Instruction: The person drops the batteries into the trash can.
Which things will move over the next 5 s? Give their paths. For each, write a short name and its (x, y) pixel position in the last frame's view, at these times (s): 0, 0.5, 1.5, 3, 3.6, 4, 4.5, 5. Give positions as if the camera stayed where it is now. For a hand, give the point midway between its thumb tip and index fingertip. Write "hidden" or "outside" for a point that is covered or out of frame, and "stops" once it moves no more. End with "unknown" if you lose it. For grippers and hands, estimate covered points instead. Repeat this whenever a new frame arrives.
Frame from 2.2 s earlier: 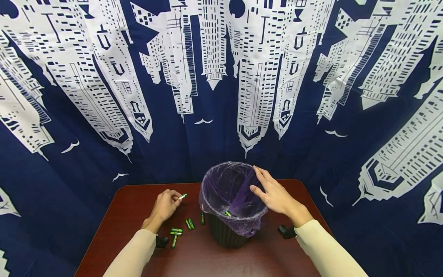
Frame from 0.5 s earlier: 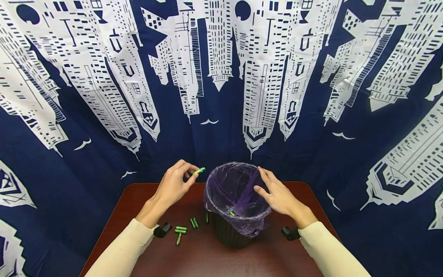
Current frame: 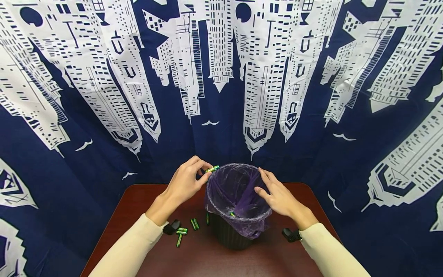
green battery: (213, 168) (224, 168) hidden hidden hidden hidden hidden hidden
left hand: (215, 172) (226, 171) (222, 174) (196, 190) (189, 208) (189, 219) (196, 223) (197, 224)

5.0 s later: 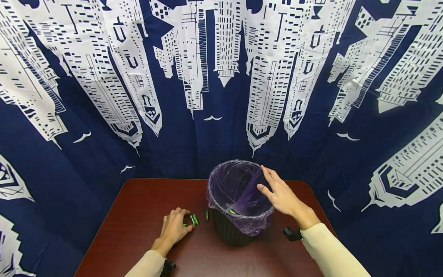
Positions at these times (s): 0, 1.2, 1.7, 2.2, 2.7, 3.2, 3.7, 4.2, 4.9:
green battery: (192, 220) (190, 214) (190, 204) (194, 193) (199, 181) (208, 171) (217, 165) (227, 159) hidden
left hand: (197, 220) (194, 215) (195, 205) (198, 193) (203, 181) (212, 172) (221, 166) (230, 161) (232, 161)

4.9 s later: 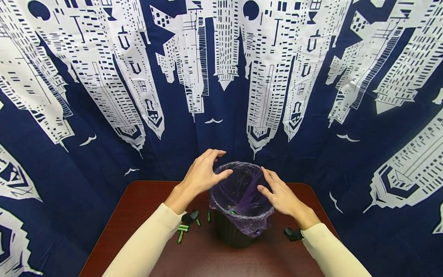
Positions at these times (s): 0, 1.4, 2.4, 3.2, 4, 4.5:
left hand: (232, 162) (206, 177) (199, 202) (203, 216) (204, 222) (204, 222)

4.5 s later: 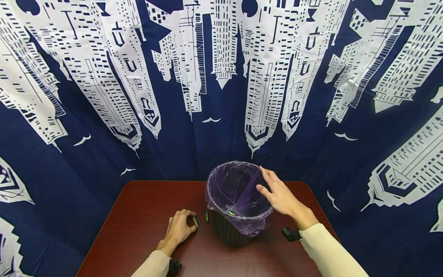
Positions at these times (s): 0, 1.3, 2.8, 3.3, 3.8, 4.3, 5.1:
green battery: (195, 222) (193, 212) (200, 178) (209, 170) (217, 165) (222, 165) hidden
left hand: (202, 222) (200, 212) (206, 178) (216, 171) (224, 166) stops

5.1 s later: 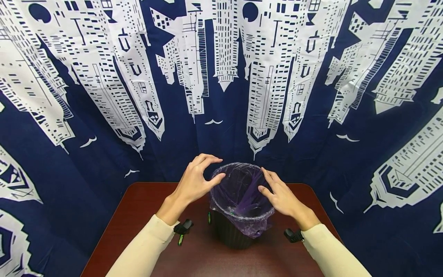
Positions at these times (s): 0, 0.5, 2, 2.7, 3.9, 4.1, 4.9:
left hand: (228, 169) (220, 172) (207, 206) (213, 217) (214, 223) (215, 223) (211, 215)

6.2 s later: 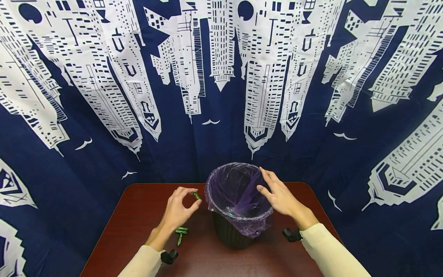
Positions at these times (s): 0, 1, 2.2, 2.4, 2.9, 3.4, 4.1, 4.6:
green battery: (197, 196) (200, 179) (214, 164) (218, 162) (225, 155) (230, 154) hidden hidden
left hand: (203, 196) (206, 180) (220, 165) (224, 163) (232, 156) (236, 155) (233, 157) (222, 163)

